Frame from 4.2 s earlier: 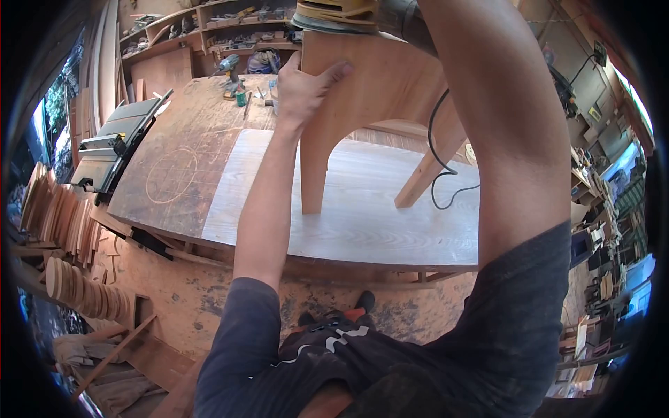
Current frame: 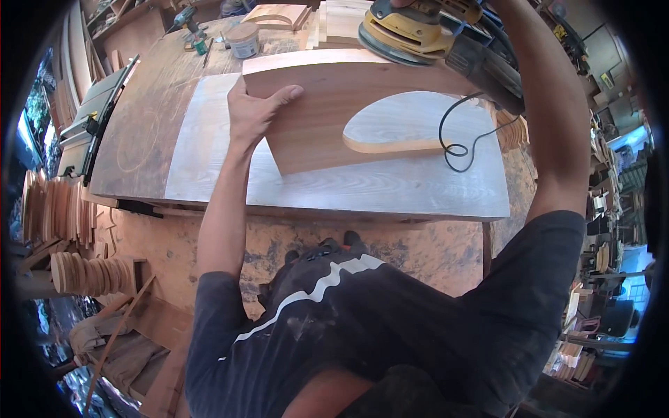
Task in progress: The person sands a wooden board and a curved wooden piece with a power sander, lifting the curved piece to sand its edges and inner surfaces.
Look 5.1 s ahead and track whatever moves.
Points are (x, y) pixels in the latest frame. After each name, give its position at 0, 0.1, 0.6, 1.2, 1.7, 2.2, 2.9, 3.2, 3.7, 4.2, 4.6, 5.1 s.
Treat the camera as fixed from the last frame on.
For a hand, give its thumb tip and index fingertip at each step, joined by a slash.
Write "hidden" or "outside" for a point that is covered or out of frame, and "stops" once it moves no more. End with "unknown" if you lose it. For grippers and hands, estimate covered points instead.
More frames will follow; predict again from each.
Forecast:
yellow corded orbital sander: (413, 33) (391, 33) (335, 32) (248, 47) (260, 46) (320, 37) (252, 52) (307, 34) (412, 37) (409, 39) (390, 32) (340, 28)
U-shaped wooden piece: (329, 111) (325, 111) (320, 115) (313, 120) (314, 118) (318, 117) (317, 118) (309, 114) (322, 112) (332, 107) stops
right hand: (400, 7)/outside (371, 5)/outside unknown

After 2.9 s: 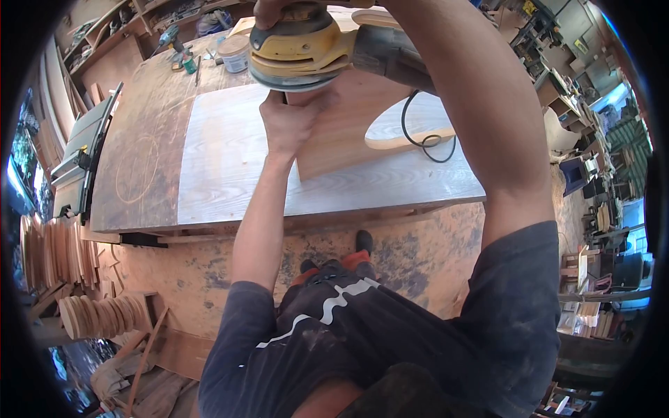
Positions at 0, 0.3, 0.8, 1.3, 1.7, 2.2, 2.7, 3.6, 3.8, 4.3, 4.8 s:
yellow corded orbital sander: (305, 52) (349, 37) (432, 39) (430, 41) (416, 35) (376, 33) (406, 32) (314, 40) (345, 31) (470, 49) (482, 48)
U-shaped wooden piece: (352, 119) (345, 116) (357, 112) (363, 108) (363, 105) (363, 108) (362, 103) (358, 106) (365, 103) (377, 95) (381, 109)
left hand: (333, 92)/(311, 79) (336, 92)/(311, 83) (337, 91)/(313, 74) (333, 90)/(310, 71) (331, 89)/(309, 70) (334, 91)/(312, 70) (335, 87)/(312, 66) (324, 84)/(306, 64) (327, 80)/(305, 63) (336, 57)/(284, 33) (389, 89)/(370, 46)
right hand: (278, 18)/outside (325, 9)/outside (422, 12)/outside (419, 9)/outside (405, 8)/outside (362, 3)/outside (395, 7)/outside (281, 11)/outside (331, 5)/outside (464, 23)/outside (483, 28)/(465, 2)

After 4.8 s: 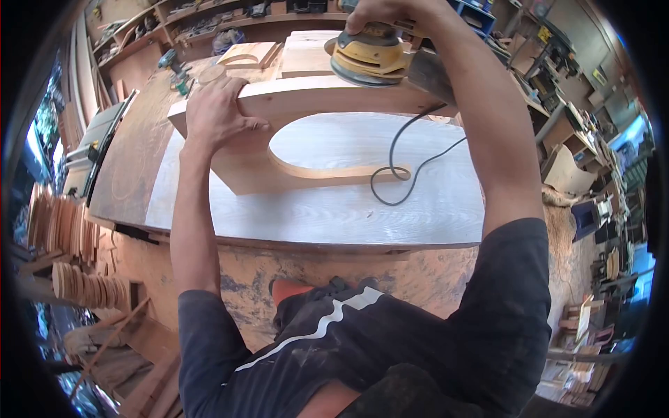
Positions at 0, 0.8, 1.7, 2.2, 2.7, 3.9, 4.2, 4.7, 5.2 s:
yellow corded orbital sander: (373, 57) (317, 62) (387, 57) (361, 55) (336, 62) (399, 64) (417, 66) (453, 80) (475, 89)
right hand: (360, 31)/(347, 7) (295, 38)/(277, 19) (373, 32)/(364, 10) (344, 33)/(330, 10) (315, 38)/(301, 14) (387, 34)/(372, 5) (411, 43)/(393, 12) (446, 54)/(437, 31) (476, 66)/(464, 29)

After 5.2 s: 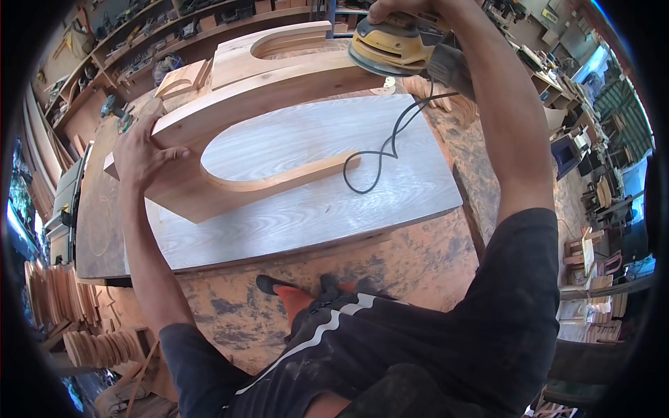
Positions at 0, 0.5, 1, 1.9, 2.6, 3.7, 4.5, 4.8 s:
yellow corded orbital sander: (393, 49) (336, 47) (235, 68) (362, 33) (355, 41) (280, 52) (315, 46) (225, 71)
right hand: (383, 23)/outside (310, 20)/outside (205, 52)/(191, 33) (346, 8)/outside (333, 16)/outside (251, 31)/(239, 10) (290, 21)/(282, 2) (194, 60)/(182, 39)

